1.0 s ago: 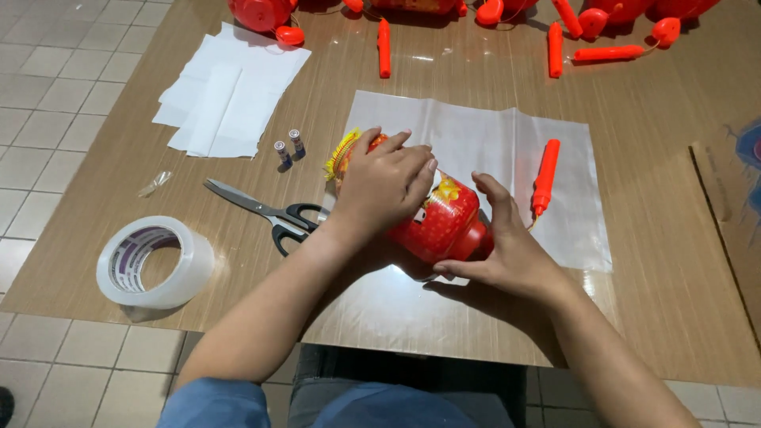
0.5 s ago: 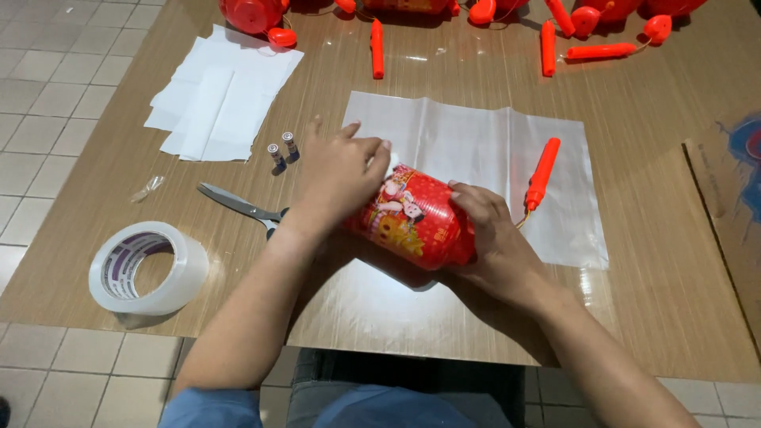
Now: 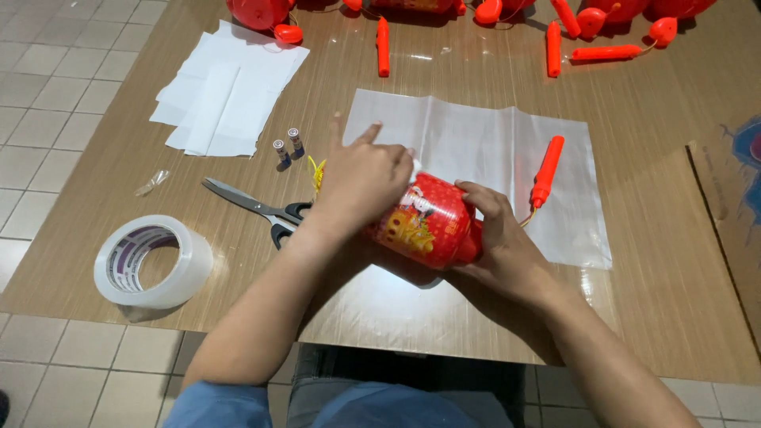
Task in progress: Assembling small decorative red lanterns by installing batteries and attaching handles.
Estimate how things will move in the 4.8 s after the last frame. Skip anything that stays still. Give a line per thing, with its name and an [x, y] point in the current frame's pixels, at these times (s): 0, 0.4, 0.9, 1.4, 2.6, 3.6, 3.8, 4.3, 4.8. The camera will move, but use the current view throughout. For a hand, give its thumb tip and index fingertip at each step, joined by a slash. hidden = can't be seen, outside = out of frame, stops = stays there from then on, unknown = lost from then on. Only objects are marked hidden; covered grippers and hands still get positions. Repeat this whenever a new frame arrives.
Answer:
red decorated lantern with yellow tassel: [404, 212] [416, 195] [424, 188] [411, 187] [435, 203] [450, 174] [455, 169] [458, 168] [438, 166]
crumpled white tissue: [414, 169] [473, 218] [434, 169] [454, 184] [424, 171] [201, 114] [202, 136] [249, 170] [226, 169]
left hand: [412, 158]/[406, 162] [475, 211]/[485, 189] [436, 156]/[438, 143] [458, 175]/[457, 159] [425, 155]/[424, 146] [177, 95]/[202, 118] [187, 119]/[190, 143] [261, 157]/[227, 128] [416, 172]/[407, 174]
right hand: [437, 272]/[463, 196] [459, 267]/[478, 187] [441, 255]/[482, 172] [442, 266]/[479, 178] [469, 234]/[472, 187] [487, 206]/[510, 163] [488, 207]/[519, 157] [475, 207]/[520, 153] [468, 232]/[517, 179]

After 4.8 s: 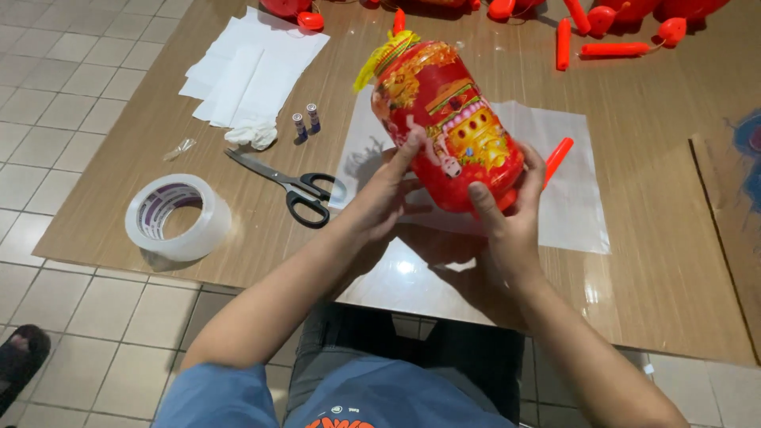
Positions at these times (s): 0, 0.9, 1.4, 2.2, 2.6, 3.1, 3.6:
red decorated lantern with yellow tassel: [445, 126] [410, 125] [385, 119] [308, 73] [355, 90] [360, 94] [384, 153]
orange-red stick handle: [555, 160] [499, 147] hidden hidden hidden hidden hidden
clear plastic bag: [523, 178] [523, 178] [523, 178] [472, 144] [491, 139] [498, 139] [516, 134]
left hand: [424, 122]/[416, 142] [365, 94]/[419, 117] [316, 99]/[406, 110] [237, 75]/[325, 53] [300, 73]/[372, 80] [304, 75]/[375, 82] [375, 174]/[368, 143]
right hand: [469, 184]/[517, 141] [487, 167]/[503, 139] [433, 141]/[437, 132] [439, 216]/[435, 167] [452, 188]/[450, 171] [428, 193]/[418, 169] [445, 181]/[430, 173]

